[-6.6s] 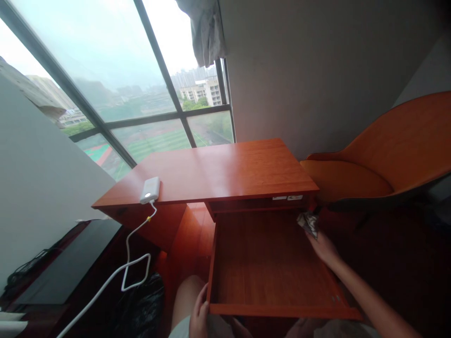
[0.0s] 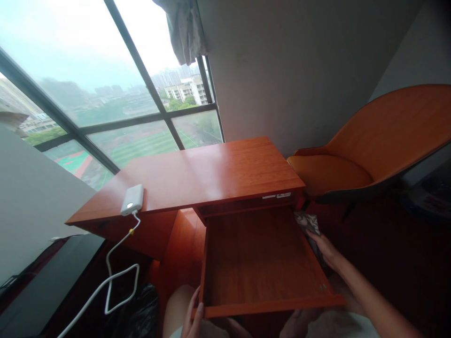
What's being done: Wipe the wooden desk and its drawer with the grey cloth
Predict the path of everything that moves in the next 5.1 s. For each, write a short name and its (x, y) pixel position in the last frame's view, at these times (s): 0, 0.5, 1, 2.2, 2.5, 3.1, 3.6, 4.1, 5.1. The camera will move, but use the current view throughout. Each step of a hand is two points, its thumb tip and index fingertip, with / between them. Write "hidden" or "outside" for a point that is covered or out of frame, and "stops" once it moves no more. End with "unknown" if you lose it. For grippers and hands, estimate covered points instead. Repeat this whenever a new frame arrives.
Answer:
grey patterned cloth: (309, 226) (317, 252) (327, 285) (231, 274) (223, 275) (302, 263) (241, 271) (230, 275) (298, 267)
wooden desk drawer: (262, 263) (259, 252) (255, 242) (258, 243) (258, 243) (253, 244) (257, 241) (258, 241) (253, 243)
left hand: (200, 299)/(199, 290) (201, 283)/(200, 274) (203, 264)/(203, 257) (202, 276)/(204, 269) (200, 278)/(204, 276) (196, 278)/(202, 270) (196, 280)/(203, 273) (199, 283)/(204, 278) (196, 281)/(202, 273)

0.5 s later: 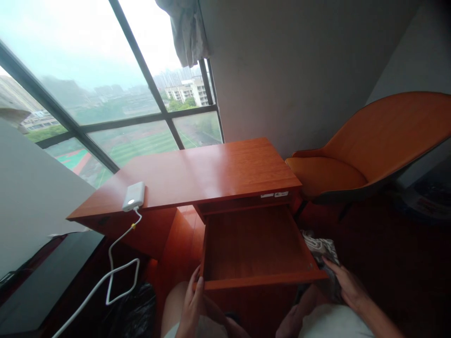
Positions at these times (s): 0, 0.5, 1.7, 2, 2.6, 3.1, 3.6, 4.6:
grey patterned cloth: (313, 249) (322, 280) (230, 268) (222, 270) (298, 258) (239, 266) (228, 270) (294, 262)
wooden desk drawer: (256, 249) (254, 239) (256, 240) (256, 240) (252, 241) (255, 238) (256, 238) (251, 240)
left hand: (200, 278)/(200, 269) (203, 259)/(203, 253) (201, 271)/(203, 265) (199, 273)/(203, 271) (195, 273)/(202, 265) (196, 275)/(202, 269) (198, 278)/(203, 274) (196, 275)/(201, 269)

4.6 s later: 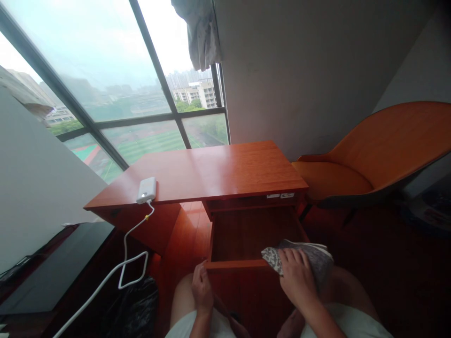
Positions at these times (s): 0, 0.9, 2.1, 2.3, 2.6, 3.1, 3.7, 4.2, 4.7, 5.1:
grey patterned cloth: (300, 261) (226, 267) (321, 255) (296, 269) (259, 269) (278, 268) (273, 267) (278, 276) (303, 272) (308, 270)
left hand: (203, 268)/(208, 262) (208, 272)/(211, 267) (206, 260)/(209, 253) stops
right hand: (287, 269)/(279, 252) (200, 284)/(198, 267) (309, 263)/(312, 257) (278, 266)/(282, 268) (265, 262)/(265, 262) (273, 269)/(277, 260) (275, 248)/(275, 254) (282, 264)/(284, 264) (306, 267)/(310, 266) (304, 263)/(309, 264)

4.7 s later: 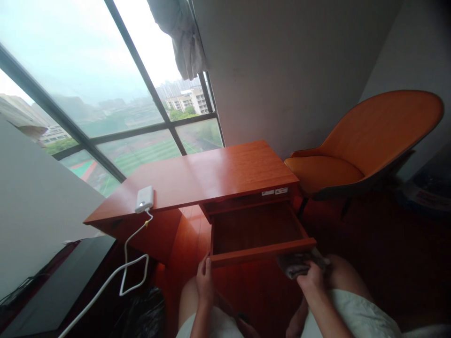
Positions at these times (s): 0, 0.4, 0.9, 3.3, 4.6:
grey patterned cloth: (302, 264) (306, 262) (296, 262) (219, 260) (309, 245)
left hand: (208, 260)/(210, 256) (208, 261)/(210, 256) (208, 260)/(210, 256) (201, 250)/(211, 258) (207, 256)/(211, 253)
right hand: (304, 258)/(308, 257) (301, 255)/(307, 255) (289, 272)/(300, 273) (212, 245)/(203, 251) (304, 228)/(302, 239)

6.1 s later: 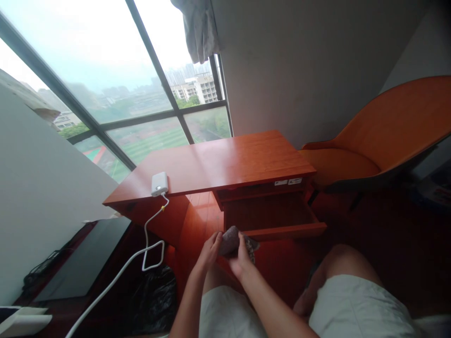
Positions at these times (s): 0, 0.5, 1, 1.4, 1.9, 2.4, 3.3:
grey patterned cloth: (236, 244) (228, 245) (231, 247) (243, 256) hidden hidden (237, 246)
left hand: (222, 234)/(227, 236) (226, 237)/(225, 235) (229, 239)/(225, 236) (227, 238)/(226, 236) (225, 240)/(224, 234) (223, 243)/(221, 234) unknown
right hand: (240, 233)/(231, 235) (226, 235)/(218, 238) (235, 234)/(224, 238) (256, 241)/(248, 242) unknown

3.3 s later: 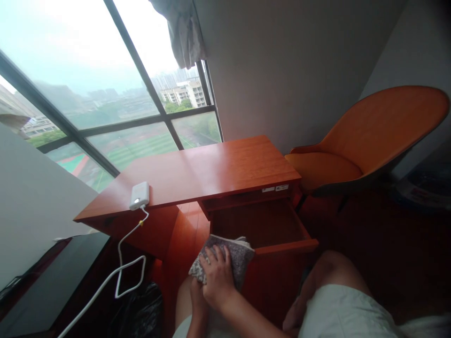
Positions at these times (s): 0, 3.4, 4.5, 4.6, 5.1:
grey patterned cloth: (224, 261) (256, 256) (321, 216) (300, 239) (229, 259)
right hand: (202, 281)/(200, 256) (272, 254)/(272, 249) (324, 240)/(319, 223) (311, 251)/(300, 234) (218, 277)/(213, 256)

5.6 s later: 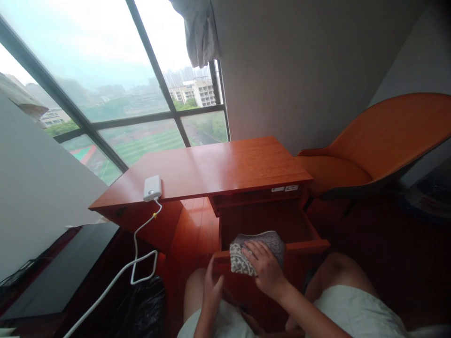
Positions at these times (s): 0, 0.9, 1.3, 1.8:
grey patterned cloth: (256, 253) (300, 238) (331, 233) (329, 245)
wooden desk drawer: (267, 227) (263, 230) (259, 225) (258, 217)
left hand: (222, 274)/(216, 257) (220, 260)/(216, 252) (222, 248)/(219, 243) (223, 233)/(220, 228)
right hand: (259, 272)/(242, 251) (319, 241)/(307, 225) (340, 227)/(335, 224) (338, 240)/(333, 236)

